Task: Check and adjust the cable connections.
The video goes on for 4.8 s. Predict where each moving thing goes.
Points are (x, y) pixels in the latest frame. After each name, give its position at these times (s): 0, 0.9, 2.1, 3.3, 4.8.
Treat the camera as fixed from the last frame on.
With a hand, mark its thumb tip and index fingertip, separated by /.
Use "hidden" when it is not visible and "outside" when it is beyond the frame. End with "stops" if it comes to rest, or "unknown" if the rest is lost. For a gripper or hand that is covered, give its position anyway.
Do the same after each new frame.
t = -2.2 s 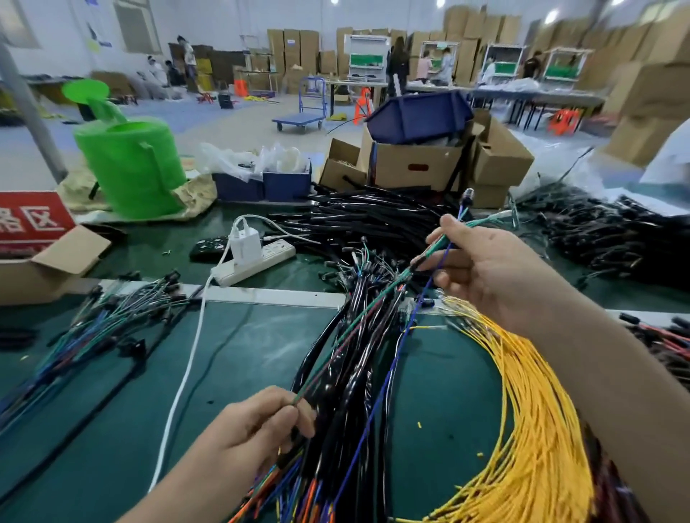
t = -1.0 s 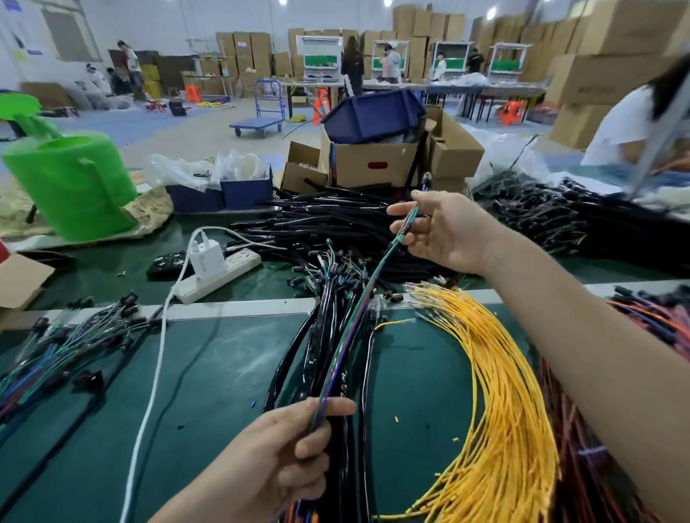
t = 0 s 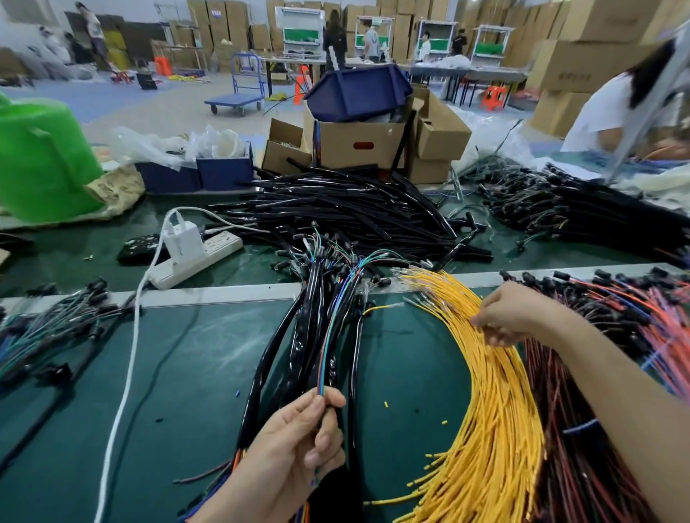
bundle of multicolored wires: (332, 318) (344, 342) (344, 337) (334, 343) hidden
single yellow wire: hidden (376, 314) (356, 333) (341, 344) hidden
red and black wire with connector: hidden hidden (527, 314) (384, 315) hidden
left hand: (327, 397)/(344, 402) (344, 426)/(367, 412) (338, 427)/(368, 416) (338, 422)/(357, 423) unknown
right hand: (477, 325)/(484, 334) (358, 248)/(362, 259) (529, 288)/(529, 292) (401, 255)/(400, 261) unknown

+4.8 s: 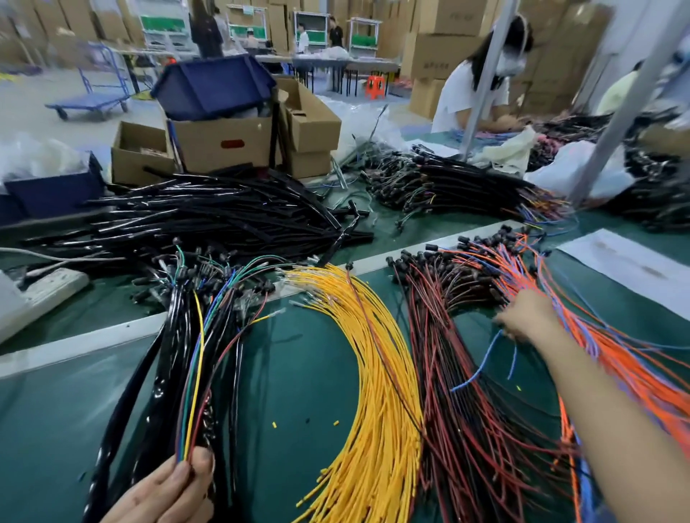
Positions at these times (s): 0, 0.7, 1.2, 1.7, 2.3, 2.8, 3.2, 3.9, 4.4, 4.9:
bundle of multicolored wires: hidden hidden hidden (200, 363) (180, 372) (181, 385) (200, 392) (209, 367) (207, 357) (196, 365)
single yellow wire: hidden hidden hidden (205, 362) (186, 365) (186, 371) (199, 379) hidden hidden hidden
red and black wire with connector: hidden hidden hidden (223, 360) (205, 367) (202, 370) hidden hidden hidden hidden
orange and blue wire pair: hidden hidden hidden (350, 51) (231, 391) (262, 310) (227, 370) hidden hidden hidden

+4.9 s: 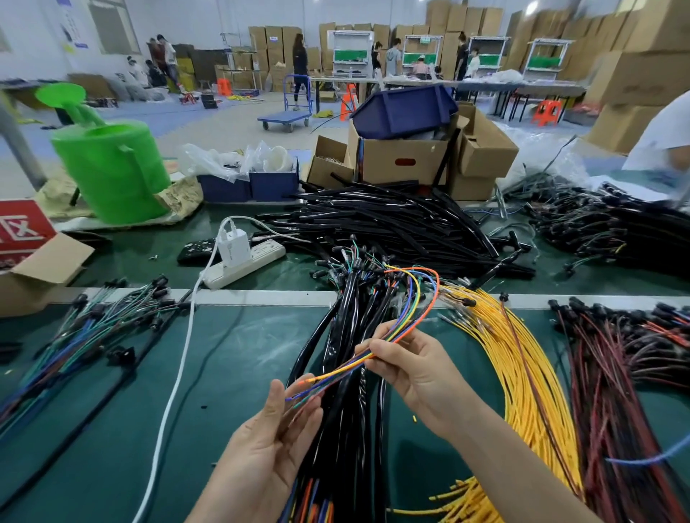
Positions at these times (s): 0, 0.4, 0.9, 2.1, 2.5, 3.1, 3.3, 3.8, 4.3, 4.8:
bundle of multicolored wires: (383, 340) (385, 345) (390, 338) (390, 338) (395, 337) (399, 338) (406, 340) (389, 356) (389, 351) (398, 350)
black plastic sleeve tube: hidden hidden hidden hidden hidden hidden hidden hidden (301, 200) (328, 345)
left hand: (282, 382)/(318, 384) (301, 385)/(331, 388) (302, 412)/(308, 394) (327, 416)/(322, 385) (332, 435)/(333, 391) (348, 436)/(343, 385) (349, 392)/(361, 355) (314, 256)/(313, 255) (310, 215)/(311, 212) (313, 354)/(314, 353)
right hand: (373, 346)/(374, 339) (369, 352)/(368, 346) (379, 341)/(378, 334) (377, 342)/(376, 336) (373, 352)/(370, 349) (368, 368)/(363, 360) (378, 367)/(374, 363) (348, 399)/(353, 395) (351, 396)/(358, 393) (356, 390)/(358, 386)

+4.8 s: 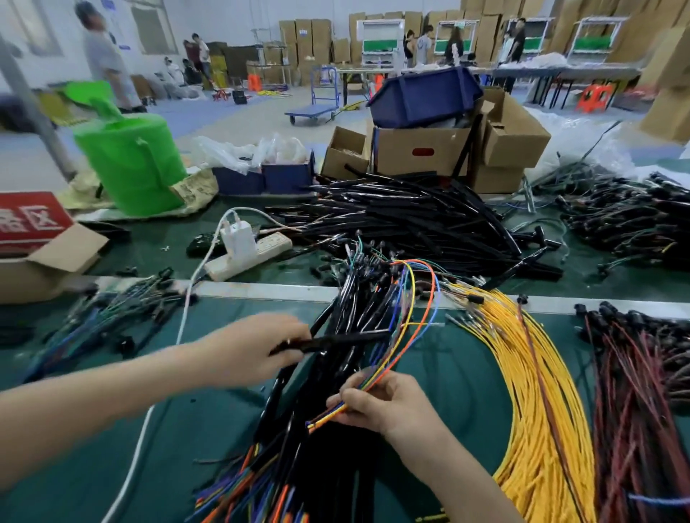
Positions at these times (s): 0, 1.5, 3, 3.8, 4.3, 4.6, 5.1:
bundle of multicolored wires: (390, 354) (447, 327) (439, 326) (448, 324) (453, 323) (457, 321) (465, 316)
black plastic sleeve tube: (318, 344) (300, 395) (310, 425) (327, 438) (314, 404) (275, 364) (321, 344)
left hand: (301, 353)/(303, 352) (352, 376)/(367, 370) (368, 366)/(362, 371) (369, 398)/(384, 407) (350, 363)/(367, 352) (331, 280)/(346, 231) (376, 333)/(396, 300)
right hand: (343, 395)/(345, 390) (411, 340)/(409, 335) (374, 377)/(381, 368) (388, 366)/(388, 355) (393, 362)/(396, 354) (398, 361)/(399, 352) (416, 346)/(422, 339)

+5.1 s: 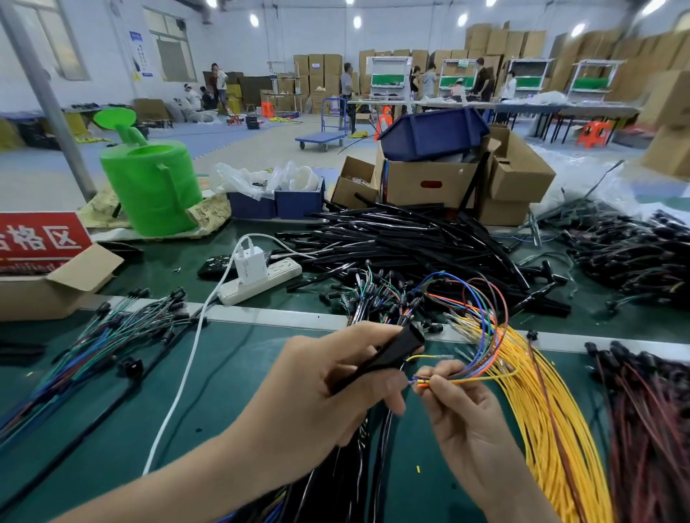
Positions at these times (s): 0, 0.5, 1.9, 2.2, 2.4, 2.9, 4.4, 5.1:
bundle of multicolored wires: (482, 356) (479, 356) (461, 364) (457, 362) (457, 362) (461, 363) (392, 372) (389, 358)
black plastic sleeve tube: (345, 383) (258, 425) (257, 462) (261, 459) (262, 453) (270, 460) (300, 457) (303, 466)
left hand: (400, 374)/(420, 342) (383, 394)/(395, 391) (390, 406)/(397, 405) (393, 414)/(407, 408) (397, 417)/(411, 414) (402, 411)/(405, 424) (335, 416)/(341, 450) (345, 399)/(341, 440)
right hand: (432, 384)/(438, 377) (423, 387)/(428, 379) (405, 404)/(406, 396) (398, 406)/(408, 402) (405, 409)/(411, 405) (406, 405)/(413, 398) (400, 351)/(390, 351) (381, 355)/(379, 350)

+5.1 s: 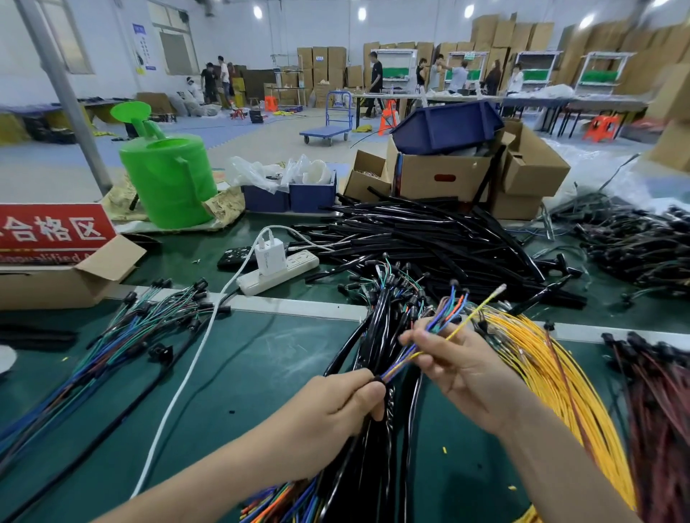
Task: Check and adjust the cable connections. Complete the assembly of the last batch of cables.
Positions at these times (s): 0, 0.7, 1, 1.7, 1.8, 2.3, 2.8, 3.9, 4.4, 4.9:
bundle of multicolored wires: (423, 343) (437, 353) (444, 350) (449, 357) (449, 359) (452, 356) (449, 374) (431, 386) (423, 400) (458, 405)
black plastic sleeve tube: (345, 442) (344, 446) (351, 438) (355, 444) (354, 446) (285, 423) (293, 428) (296, 434) (296, 445) (458, 405)
left hand: (382, 381)/(380, 419) (390, 382)/(376, 423) (409, 396)/(399, 411) (413, 408)/(409, 411) (409, 407)/(409, 411) (402, 381)/(397, 369) (422, 392)/(415, 383) (404, 405)/(370, 410) (430, 409)/(430, 401) (326, 435)/(317, 460)
right hand: (414, 340)/(412, 336) (433, 339)/(427, 344) (428, 347)/(437, 345) (411, 366)/(427, 358) (409, 368)/(427, 361) (416, 353)/(431, 356) (409, 385)/(419, 374) (437, 377)/(443, 374) (416, 401)/(406, 392) (574, 302)/(559, 330)

